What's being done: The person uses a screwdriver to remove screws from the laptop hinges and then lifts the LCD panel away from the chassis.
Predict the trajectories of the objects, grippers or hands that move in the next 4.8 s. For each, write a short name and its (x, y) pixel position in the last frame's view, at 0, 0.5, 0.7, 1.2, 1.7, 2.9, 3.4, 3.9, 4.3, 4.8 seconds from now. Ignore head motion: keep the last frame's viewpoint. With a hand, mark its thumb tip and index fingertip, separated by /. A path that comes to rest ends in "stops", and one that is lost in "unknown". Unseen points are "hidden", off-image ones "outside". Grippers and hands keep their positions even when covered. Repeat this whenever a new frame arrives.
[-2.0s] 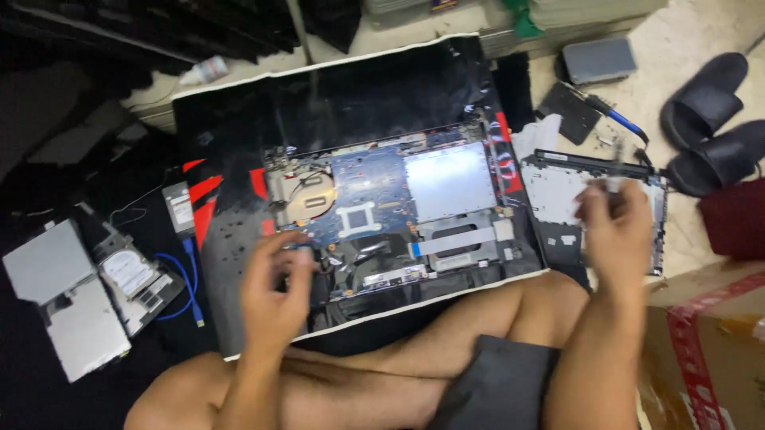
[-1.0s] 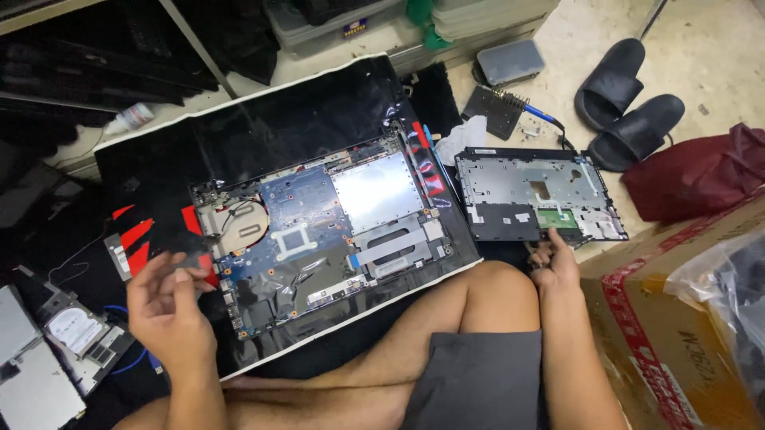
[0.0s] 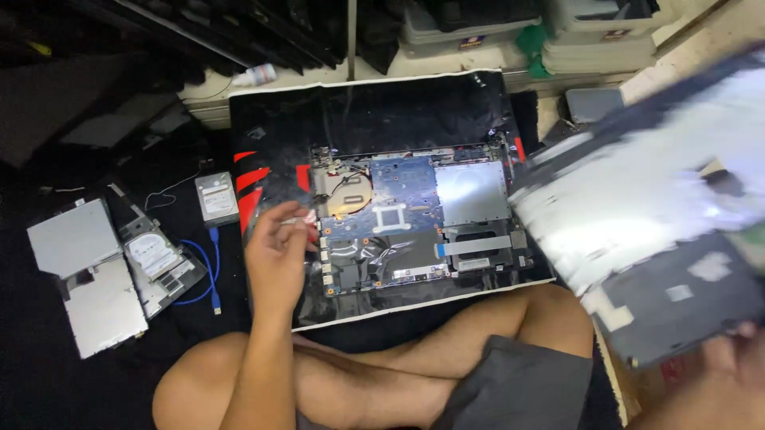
black laptop top case with silver plate: (681, 209) (448, 206) (443, 196) (432, 191) (429, 193) stops
small black and silver screwdriver: hidden (541, 173) (532, 157) (509, 167) (504, 176) stops
left hand: (301, 227)/(300, 208) (357, 249)/(363, 243) (358, 245)/(356, 231) (360, 245)/(357, 230) (267, 190)/(273, 191) (371, 296)/(367, 289) (366, 303)/(366, 301) (373, 311)/(371, 309) stops
right hand: (722, 278)/(726, 282) (507, 197)/(501, 197) (494, 181)/(507, 175) (484, 180)/(494, 176) (482, 186)/(496, 194) (484, 188)/(503, 174) stops

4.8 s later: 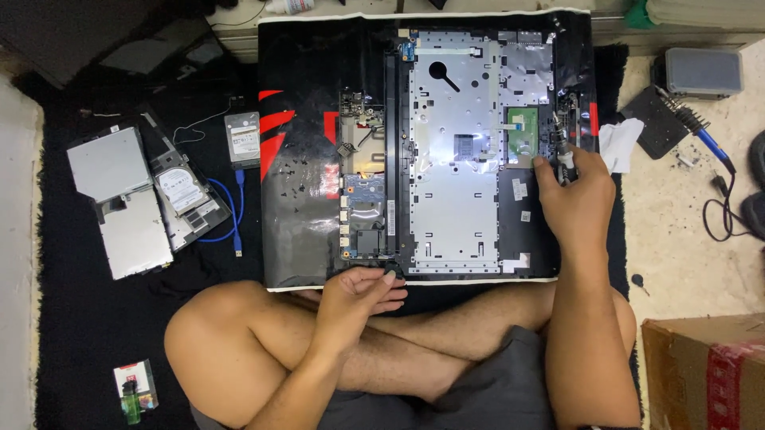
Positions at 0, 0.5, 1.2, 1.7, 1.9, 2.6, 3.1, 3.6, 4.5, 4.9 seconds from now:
left hand: (392, 275)/(390, 275) (391, 273)/(392, 273) (390, 273)/(389, 272) (392, 275)/(391, 273) (393, 276)/(394, 273) (393, 273)/(394, 270) (394, 274)/(397, 270) (396, 275)/(405, 271) stops
right hand: (542, 160)/(564, 148) (541, 159)/(566, 146) (541, 160)/(567, 145) (541, 160)/(566, 146) (542, 159)/(564, 145) (541, 159)/(566, 145) (542, 159)/(563, 146) (542, 159)/(559, 154) (541, 159)/(558, 164) (542, 159)/(556, 167)

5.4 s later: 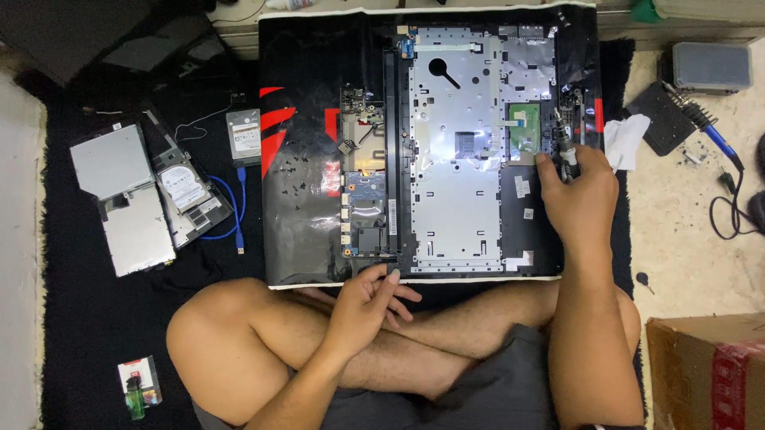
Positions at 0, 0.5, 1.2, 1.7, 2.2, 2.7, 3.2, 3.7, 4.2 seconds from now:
left hand: (398, 273)/(407, 280) (396, 273)/(405, 275) (397, 275)/(400, 266) (398, 274)/(401, 270) (399, 274)/(404, 284) stops
right hand: (543, 156)/(563, 156) (544, 156)/(562, 168) (544, 156)/(565, 155) (544, 155)/(562, 164) (543, 157)/(562, 159) (543, 156)/(562, 163) (544, 156)/(559, 166) (543, 157)/(560, 170) (544, 156)/(562, 175)

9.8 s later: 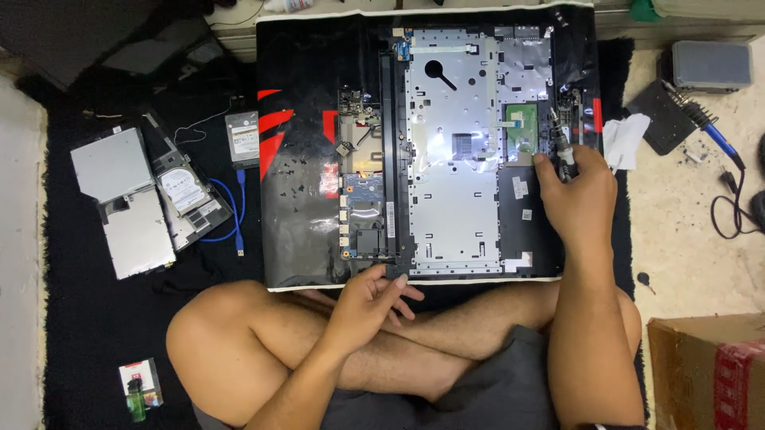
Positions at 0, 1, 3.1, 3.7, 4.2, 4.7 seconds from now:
black laptop top case with silver plate: (471, 150) (497, 164) hidden (520, 216) (502, 161) (478, 144)
small black and silver screwdriver: (564, 150) (646, 156) hidden (640, 156) (640, 145) (600, 136)
left hand: (404, 281)/(410, 282) (431, 317)/(434, 328) unknown
right hand: (543, 158)/(562, 156) (599, 167)/(601, 157) unknown

